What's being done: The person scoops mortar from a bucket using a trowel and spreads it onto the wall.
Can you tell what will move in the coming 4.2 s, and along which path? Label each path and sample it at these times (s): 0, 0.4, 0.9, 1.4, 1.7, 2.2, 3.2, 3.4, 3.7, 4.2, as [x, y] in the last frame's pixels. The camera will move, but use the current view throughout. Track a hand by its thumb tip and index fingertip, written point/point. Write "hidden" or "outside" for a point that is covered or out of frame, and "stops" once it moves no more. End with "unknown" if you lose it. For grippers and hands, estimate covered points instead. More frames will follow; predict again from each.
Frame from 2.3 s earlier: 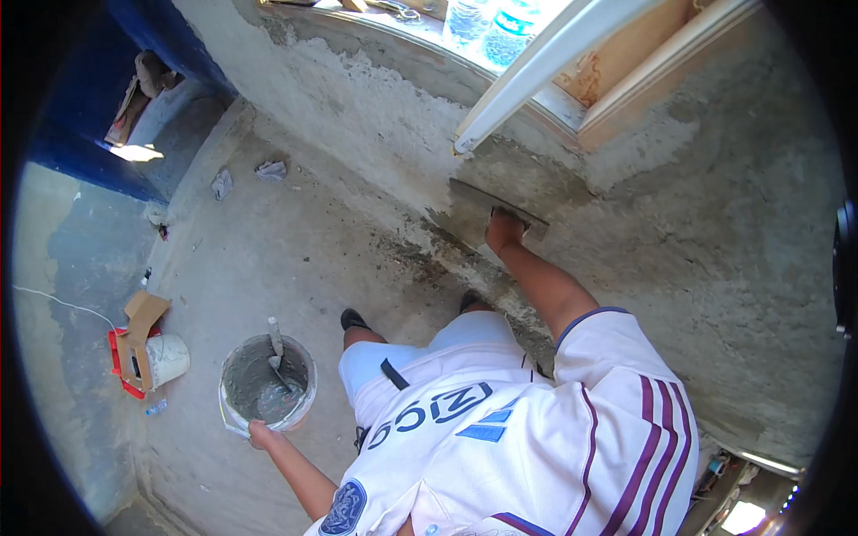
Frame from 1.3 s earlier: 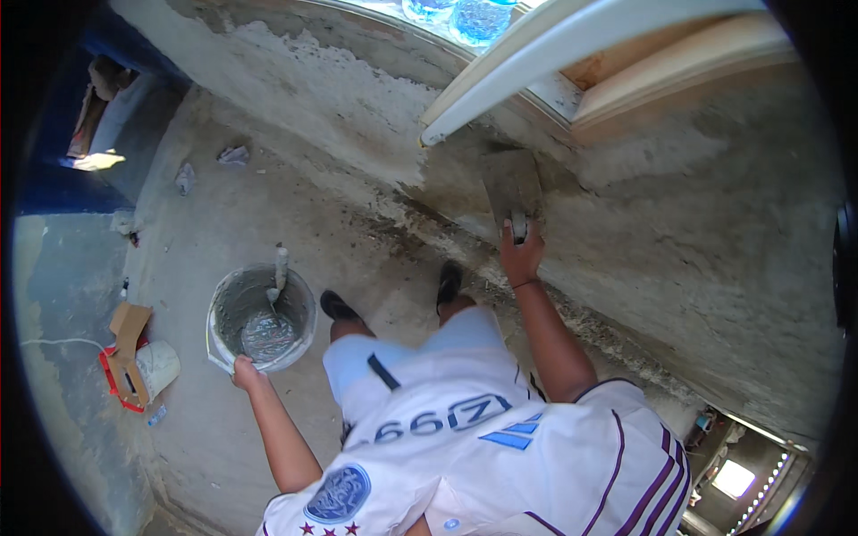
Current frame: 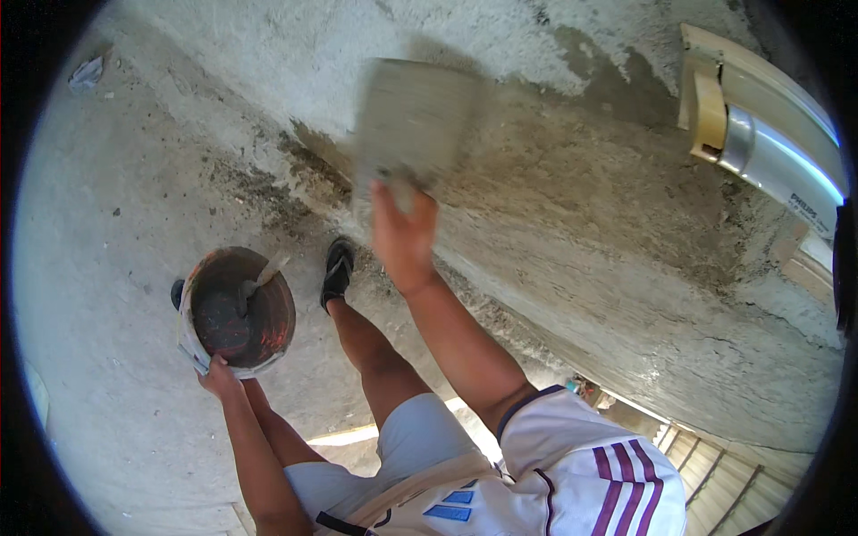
mortar-coated bucket: [237, 311] [245, 307] [227, 277] [220, 281] [216, 293] [217, 294] [221, 287] [216, 285] [214, 302] [234, 297]
rectangular plastering float: [409, 134] [513, 155] [274, 311] [250, 298] [247, 307] [245, 306] [238, 305] [284, 307] [533, 275] [392, 134]
pointed masonry trowel: [252, 287] [262, 284] [257, 261] [259, 262] [251, 273] [252, 270] [256, 264] [251, 262] [231, 279] [257, 275]
left hand: [218, 358]/[202, 348] [223, 351]/[211, 343] [215, 332]/[193, 318] [203, 340]/[183, 323] [200, 346]/[181, 325] [201, 346]/[184, 326] [202, 336]/[185, 319] [196, 337]/[178, 320] [190, 344]/[173, 326] [205, 342]/[190, 324]
right hand: [385, 192]/[387, 181] [472, 188]/[467, 184] [281, 328]/[292, 316] [522, 222]/[543, 181] [520, 200]/[510, 155] [447, 199]/[435, 167] [251, 325]/[256, 317] [296, 342]/[296, 326] [497, 289]/[466, 289] [372, 166]/[367, 186]

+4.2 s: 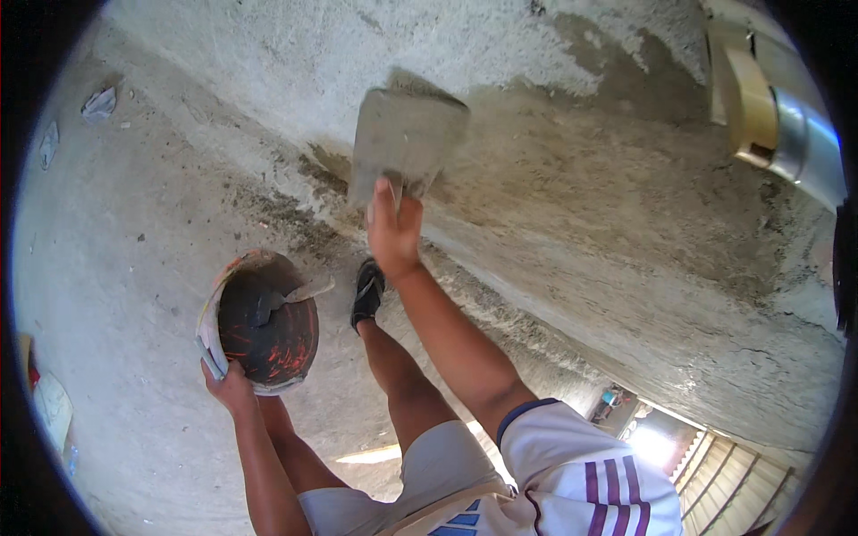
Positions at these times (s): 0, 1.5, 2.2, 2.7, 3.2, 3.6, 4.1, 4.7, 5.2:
rectangular plastering float: [405, 154] [402, 147] [363, 171] [354, 167] [347, 168] [344, 165] [359, 178] [385, 192] [399, 269]
pointed masonry trowel: [282, 300] [269, 303] [280, 310] [266, 305] [269, 305] [267, 309] [263, 309] [265, 310] [260, 296]
left hand: [231, 365]/[215, 348] [232, 368]/[217, 354] [247, 361]/[235, 350] [243, 356]/[228, 343] [244, 353]/[232, 342] [246, 355]/[236, 344] [244, 353]/[235, 342] [243, 352]/[233, 342] [236, 346]/[224, 337]
right hand: [386, 188]/[384, 209] [386, 177]/[384, 192] [355, 194]/[372, 189] [344, 189]/[360, 183] [338, 188]/[358, 183] [334, 188]/[354, 183] [351, 200]/[370, 194] [379, 212]/[397, 202] [393, 291]/[406, 283]

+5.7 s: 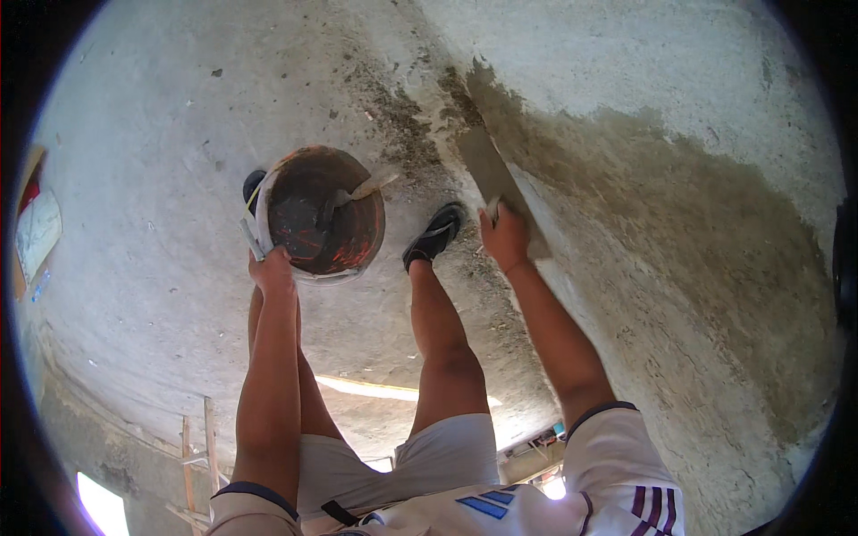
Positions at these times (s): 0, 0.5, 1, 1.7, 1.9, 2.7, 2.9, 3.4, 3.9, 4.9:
mortar-coated bucket: [319, 214] [313, 199] [291, 217] [330, 493] [324, 528] outside hidden hidden hidden outside
rectangular plastering float: [499, 190] [471, 143] [430, 200] outside outside hidden hidden hidden hidden hidden
pointed masonry trowel: [343, 198] [336, 178] [319, 192] [430, 446] [406, 488] hidden outside outside hidden outside
left hand: [281, 246]/[272, 236] [282, 240]/[269, 227] [256, 261]/[241, 241] outside unknown
right hand: [481, 211]/[495, 209] [455, 162]/[471, 157] [432, 215]/[446, 198] unknown

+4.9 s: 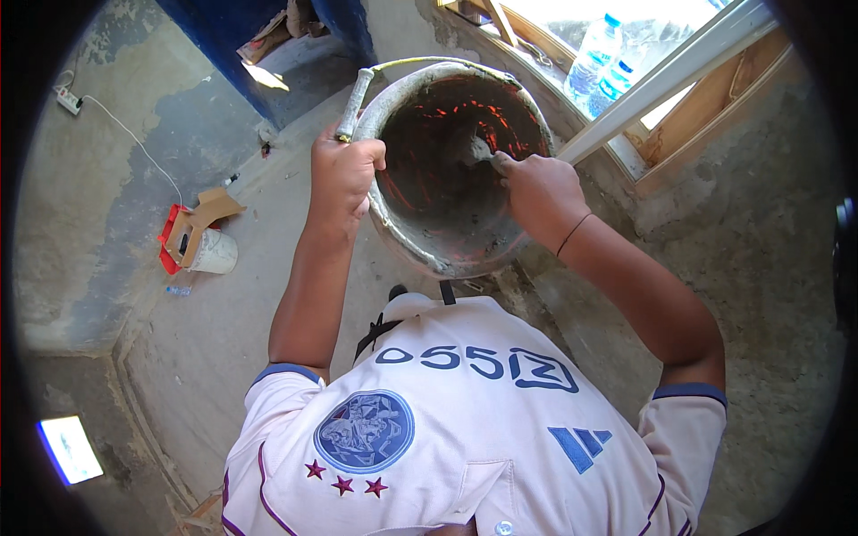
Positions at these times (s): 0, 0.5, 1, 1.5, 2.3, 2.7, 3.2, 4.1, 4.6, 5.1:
mortar-coated bucket: [456, 169] [448, 162] [441, 160] [442, 159] [460, 174] [466, 170] [465, 176] [472, 188] [456, 200] [431, 203]
pointed masonry trowel: [481, 150] [483, 181] [466, 180] [458, 202] [489, 195] [504, 183] [503, 181] [482, 169] [510, 196] [511, 236]
left hand: [380, 149]/[377, 116] [377, 150]/[376, 132] [379, 157]/[377, 145] [377, 162]/[377, 142] [390, 175]/[394, 148] [401, 171]/[407, 147] [406, 170]/[412, 148] [411, 175]/[410, 154] [393, 183]/[392, 166] [386, 210]/[382, 202]
right hand: [520, 179]/[505, 161] [514, 211]/[509, 200] [489, 209]/[489, 205] [490, 229]/[482, 221] [525, 219]/[523, 220] [535, 210]/[533, 205] [535, 205]/[537, 200] [516, 199]/[525, 184] [541, 234]/[552, 218] [507, 269]/[505, 263]

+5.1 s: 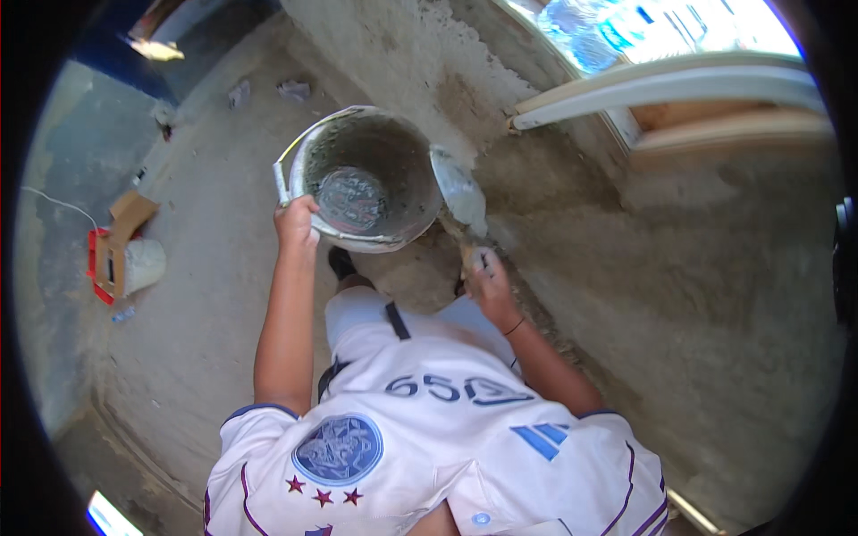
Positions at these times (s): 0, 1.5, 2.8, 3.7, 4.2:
mortar-coated bucket: [365, 180] [384, 256] stops
pointed masonry trowel: [471, 218] [459, 189] [472, 178] [468, 176] [462, 186]
left hand: [311, 202]/[304, 190] [361, 275]/[358, 268] stops
right hand: [471, 262]/[466, 250] [459, 209]/[459, 216] [464, 207]/[466, 213] stops

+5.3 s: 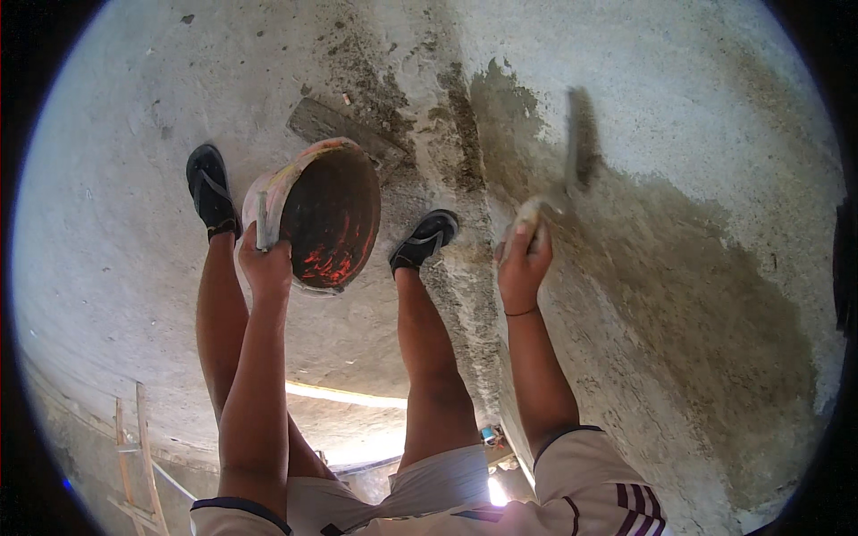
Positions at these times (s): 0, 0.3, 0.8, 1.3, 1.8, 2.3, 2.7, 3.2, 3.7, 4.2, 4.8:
mortar-coated bucket: [316, 216] [319, 212] [318, 213] [321, 216] [317, 215] [321, 213] [319, 214] [320, 212] [314, 210] [315, 196] [312, 187]
pointed masonry trowel: [566, 178] [514, 151] [522, 158] [525, 163] [577, 179] [550, 174] [541, 210] [576, 185] [552, 184] [344, 224] [383, 199]
left hand: [278, 241]/[274, 222] [282, 240]/[279, 219] [281, 239]/[277, 219] [282, 242]/[278, 219] [281, 242]/[275, 220] [282, 239]/[279, 216] [281, 240]/[274, 216] [283, 238]/[277, 215] [278, 236]/[271, 212] [273, 227]/[270, 203] [265, 219]/[260, 191]
right hand: [525, 219]/[516, 214] [498, 191]/[490, 198] [508, 195]/[494, 206] [508, 205]/[495, 214] [534, 217]/[526, 213] [521, 214]/[510, 219] [513, 245]/[503, 253] [536, 226]/[527, 232] [523, 228]/[518, 228] [363, 268]/[373, 253] [390, 259]/[407, 248]

